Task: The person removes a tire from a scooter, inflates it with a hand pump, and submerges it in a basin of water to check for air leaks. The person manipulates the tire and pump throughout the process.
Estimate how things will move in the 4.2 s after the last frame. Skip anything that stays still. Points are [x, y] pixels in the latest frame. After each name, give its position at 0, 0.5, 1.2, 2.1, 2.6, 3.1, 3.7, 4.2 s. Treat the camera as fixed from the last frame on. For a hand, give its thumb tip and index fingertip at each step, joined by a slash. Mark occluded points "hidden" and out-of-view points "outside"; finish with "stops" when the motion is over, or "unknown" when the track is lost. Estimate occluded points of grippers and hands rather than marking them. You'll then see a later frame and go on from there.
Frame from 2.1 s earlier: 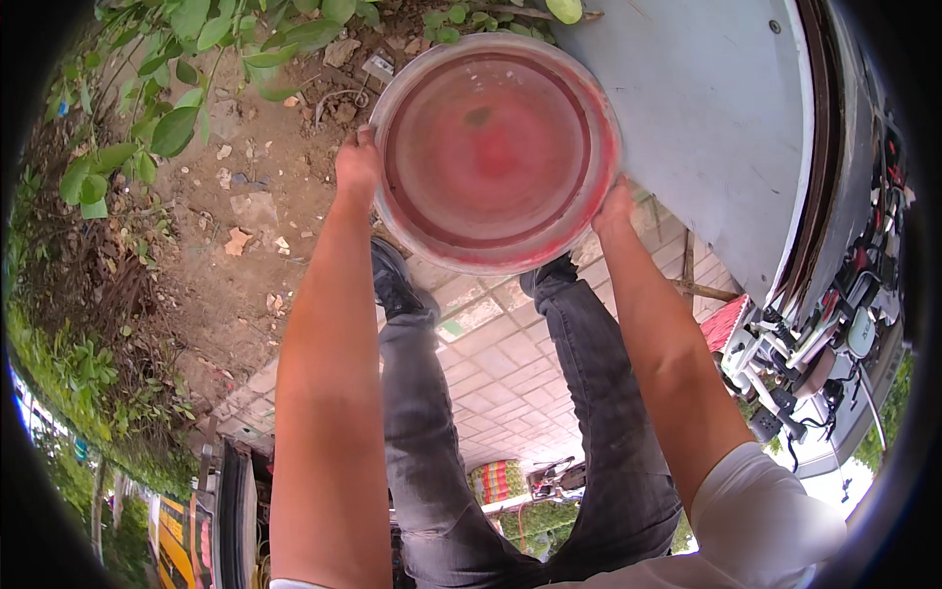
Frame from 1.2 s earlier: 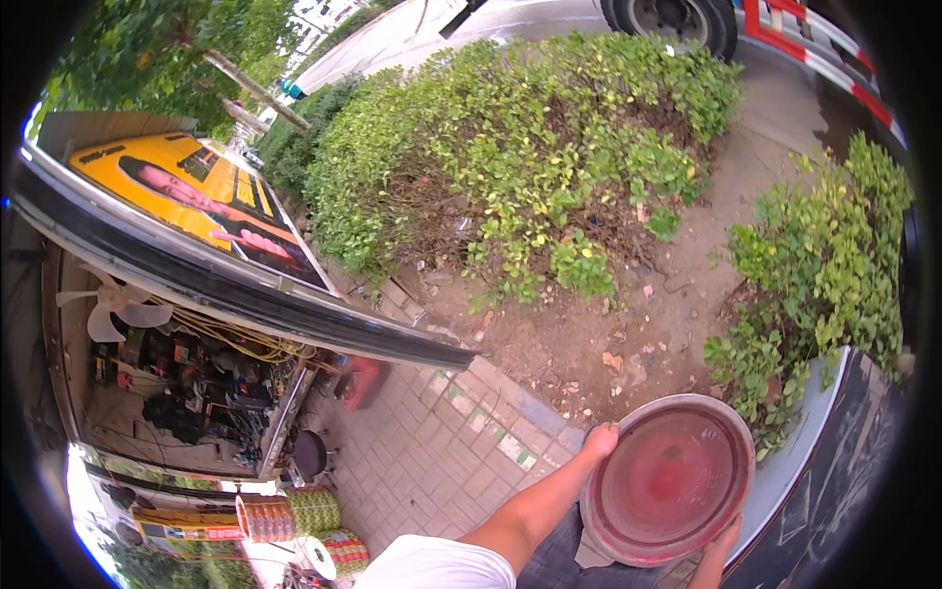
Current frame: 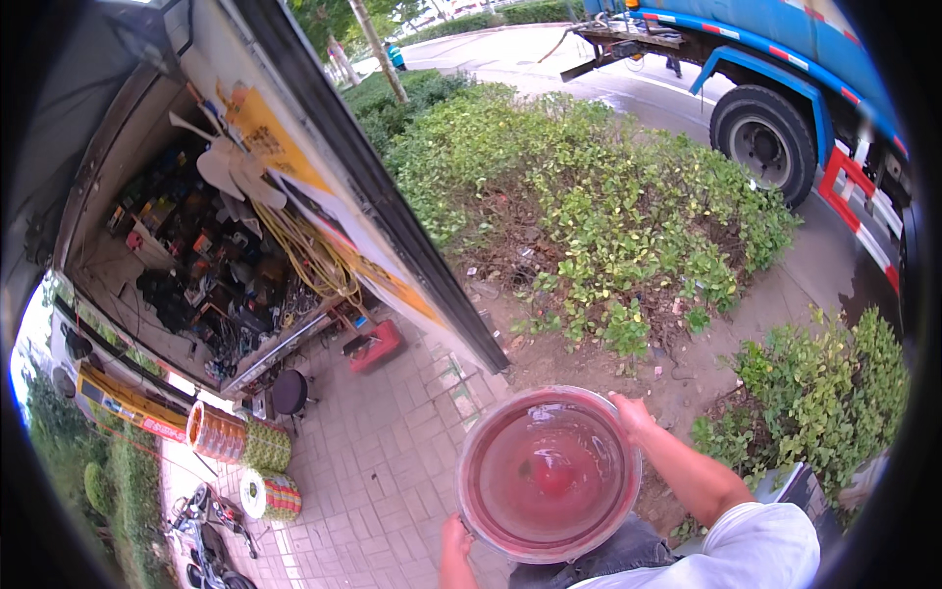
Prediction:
red plastic basin: [549, 474] [441, 522] [266, 558] [225, 579] [243, 579] [267, 579] stops
left hand: [457, 512]/[469, 510] [382, 573]/[398, 573] outside outside outside outside outside outside
right hand: [611, 393]/[607, 409] [454, 424]/[457, 445] [229, 490]/[242, 504] [200, 538]/[213, 542] [221, 542]/[230, 546] [245, 547]/[252, 549] [246, 562]/[247, 562] [250, 568]/[252, 569]

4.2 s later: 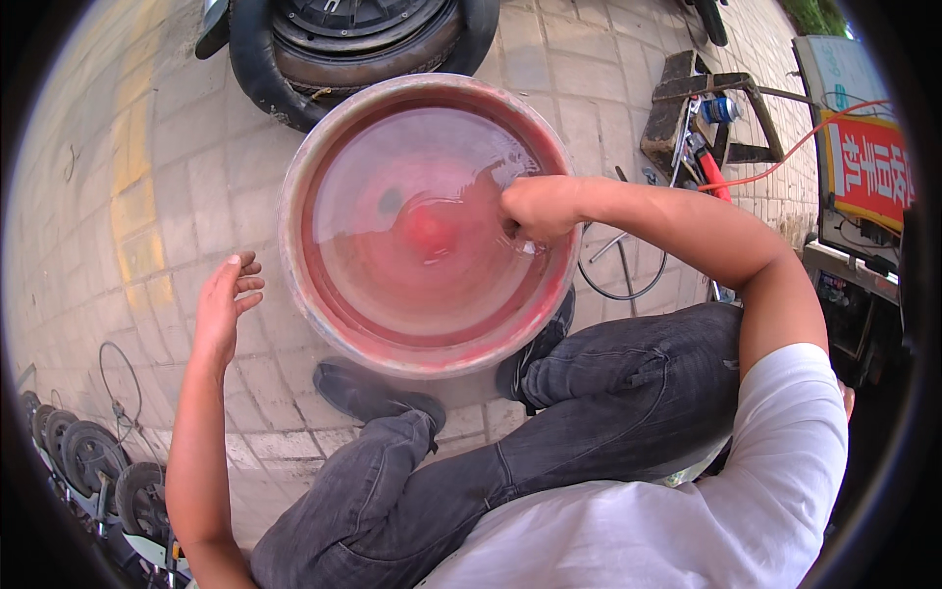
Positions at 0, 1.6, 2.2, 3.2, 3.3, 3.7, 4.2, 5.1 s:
black rubber inner tube: [353, 66] [337, 26] [340, 7] [372, 59] [378, 57] [369, 59] [378, 52] [357, 43]
left hand: [236, 256]/[253, 255] [215, 75]/[213, 81] outside [269, 142]/[266, 142] [269, 142]/[266, 142] [262, 147]/[252, 145] [329, 200]/[346, 142] [278, 129]/[274, 117]
right hand: [523, 231]/[515, 230] [534, 98]/[529, 86] [528, 178]/[525, 172] [484, 202]/[479, 153] [481, 192]/[481, 141] [533, 96]/[550, 53] [453, 187]/[435, 138] [448, 183]/[429, 132]

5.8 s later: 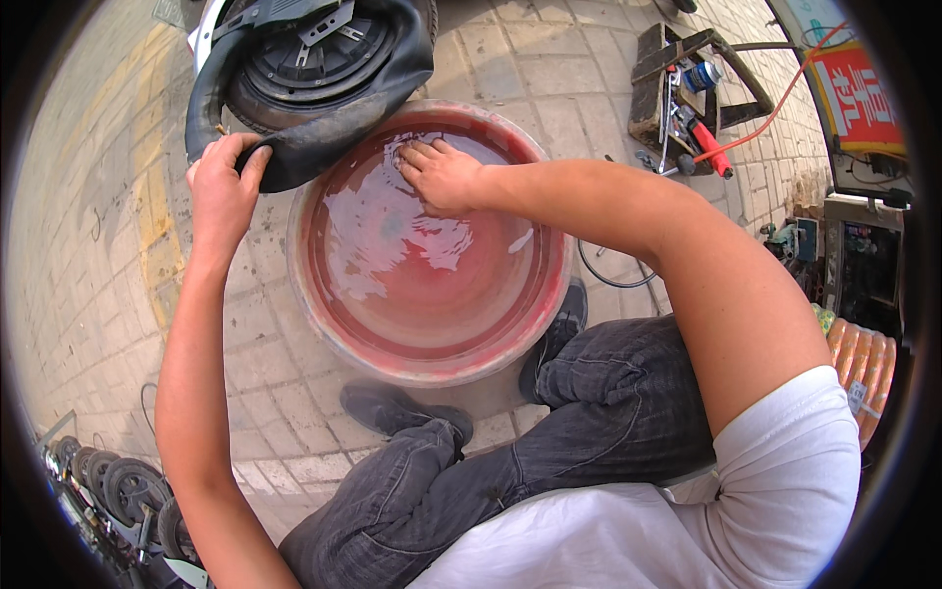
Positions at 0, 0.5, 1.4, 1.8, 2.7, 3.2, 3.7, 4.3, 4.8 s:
black rubber inner tube: [309, 94] [305, 95] [306, 110] [304, 116] [304, 115] [294, 119] [306, 132] [344, 136] [331, 122]
left hand: [262, 150]/[253, 140] [262, 147]/[253, 139] [269, 140]/[260, 134] [268, 145]/[260, 137] [264, 135]/[255, 128] [262, 121]/[251, 109] [294, 182]/[288, 173] [382, 281]/[382, 263] [267, 145]/[266, 160]
right hand: [429, 199]/[401, 161] [417, 199]/[391, 159] [395, 150]/[383, 151] [377, 151]/[368, 151] [343, 167]/[339, 162] [222, 301]/[212, 265] [415, 253]/[403, 241] [463, 165]/[463, 180] [516, 194]/[492, 165]

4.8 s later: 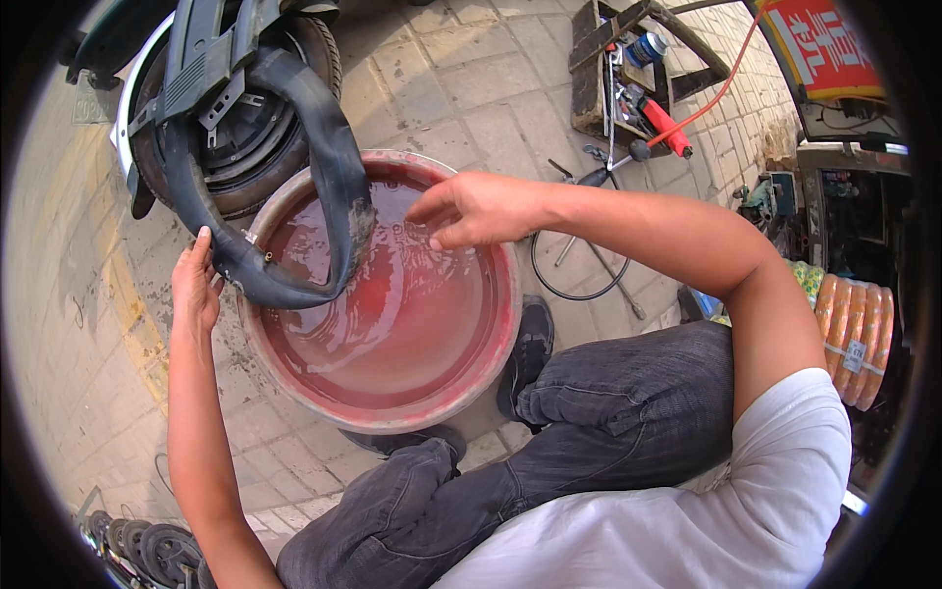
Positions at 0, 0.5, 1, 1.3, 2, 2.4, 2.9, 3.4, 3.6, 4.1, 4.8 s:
black rubber inner tube: [265, 184] [273, 178] [286, 179] [290, 177] [298, 176] [294, 171] [295, 175] [294, 177] [299, 172] [287, 169] [272, 186]
tire inflator with gauge and black hose: [580, 250] [580, 250] [584, 243] [547, 255] [457, 308] [458, 314] [452, 333] [462, 319] [464, 314] [484, 313] [486, 319]
left hand: [207, 225]/[213, 234] [224, 231]/[227, 226] [224, 235]/[222, 225] [216, 232]/[230, 217] [265, 248]/[282, 230] [274, 235]/[285, 213] [262, 249]/[276, 222] [253, 245]/[266, 209] [196, 258]/[195, 242] [201, 274]/[197, 268] [233, 258]/[238, 254]
right hand: [449, 240]/[424, 208] [680, 208]/[677, 220] [641, 194]/[639, 203] [638, 125]/[623, 124] [323, 210]/[332, 221] [305, 209]/[320, 229] [293, 213]/[304, 247] [282, 192]/[301, 225] [282, 174]/[301, 223] [558, 187]/[543, 149] [559, 192]/[547, 169]

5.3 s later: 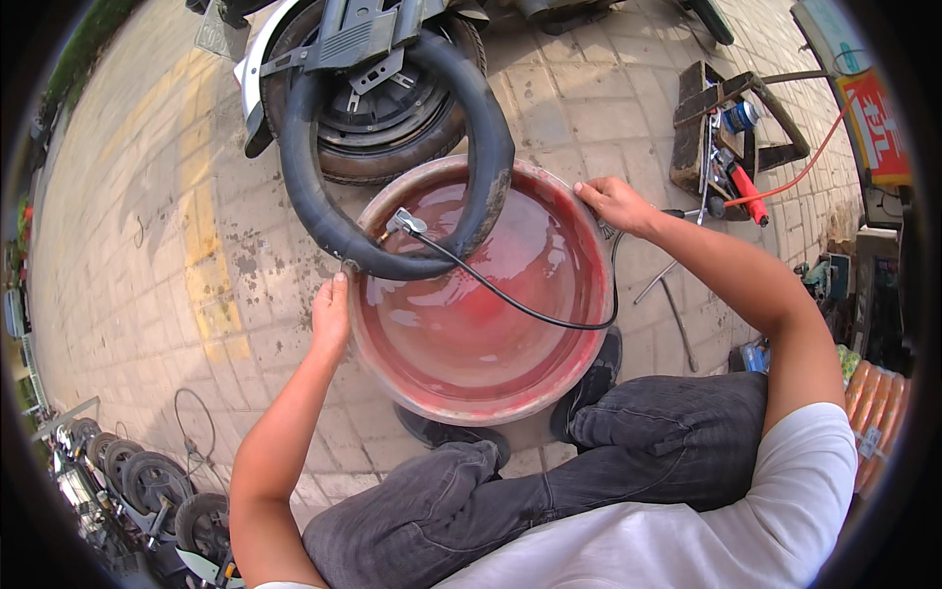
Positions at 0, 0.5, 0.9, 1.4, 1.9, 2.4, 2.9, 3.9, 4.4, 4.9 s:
red plastic basin: [480, 290] [479, 288] [469, 270] stops
black rubber inner tube: [396, 159] [396, 159] [396, 159] [396, 159] [402, 144] [412, 156] [428, 154] [422, 161] [429, 160] [428, 170]
left hand: [339, 273]/[355, 281] [338, 267]/[352, 274] [328, 252]/[344, 258] [320, 245]/[338, 258] [297, 176]/[298, 179] [340, 211]/[333, 202] [363, 222]/[354, 217] [385, 225]/[374, 235] [396, 229]/[383, 236] [398, 228]/[381, 233]
right hand: [581, 188]/[586, 197] [567, 190]/[571, 203] [557, 170]/[560, 183] [563, 169]/[566, 183] [644, 237]/[637, 197] [641, 226]/[637, 200] [637, 215]/[632, 206] [587, 205]/[569, 179] [550, 229]/[534, 213] [546, 227]/[527, 208]

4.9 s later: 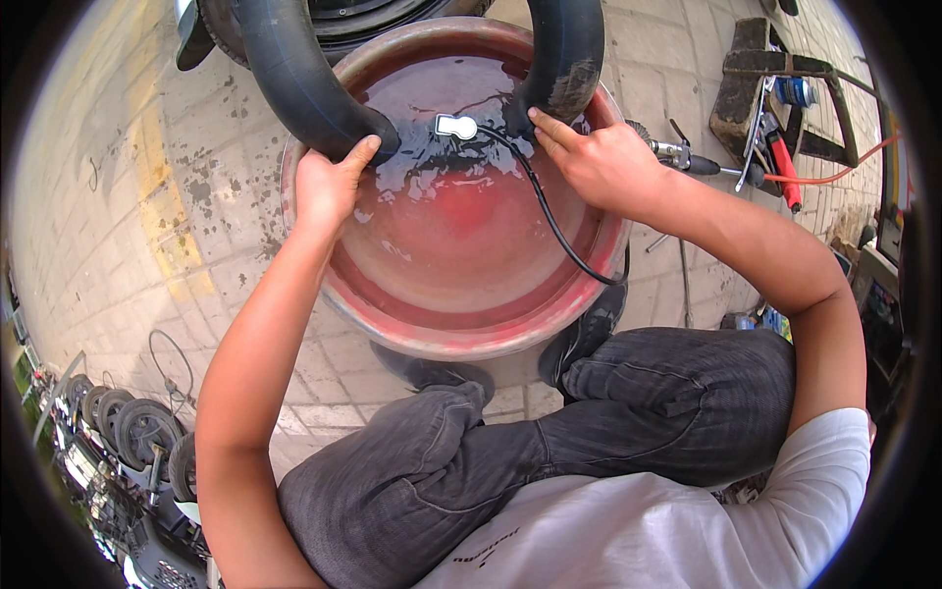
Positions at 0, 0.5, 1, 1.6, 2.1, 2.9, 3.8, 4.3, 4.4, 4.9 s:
black rubber inner tube: [422, 66] [421, 70] [422, 69] [418, 53] [434, 37] [441, 22] [449, 29] [431, 40] [417, 41] [415, 37]
tire inflator with gauge and black hose: [571, 253] [571, 253] [571, 253] [571, 253] [571, 253] [556, 228] [551, 242] [590, 201] [572, 223] [580, 259]
left hand: [377, 138]/[356, 141] [379, 139]/[359, 144] [379, 136]/[361, 143] [378, 135]/[358, 136] [373, 134]/[360, 134] [393, 139]/[377, 114] [393, 136]/[385, 121] [371, 141]/[364, 127] [359, 141]/[360, 127] [378, 149]/[379, 126]
right hand: [570, 155]/[549, 127] [567, 155]/[548, 127] [567, 151]/[546, 122] [561, 151]/[541, 126] [533, 160]/[516, 100] [467, 134]/[479, 101] [452, 111]/[454, 118] [480, 1]/[471, 16] [485, 8]/[462, 22] [499, 73]/[470, 91]

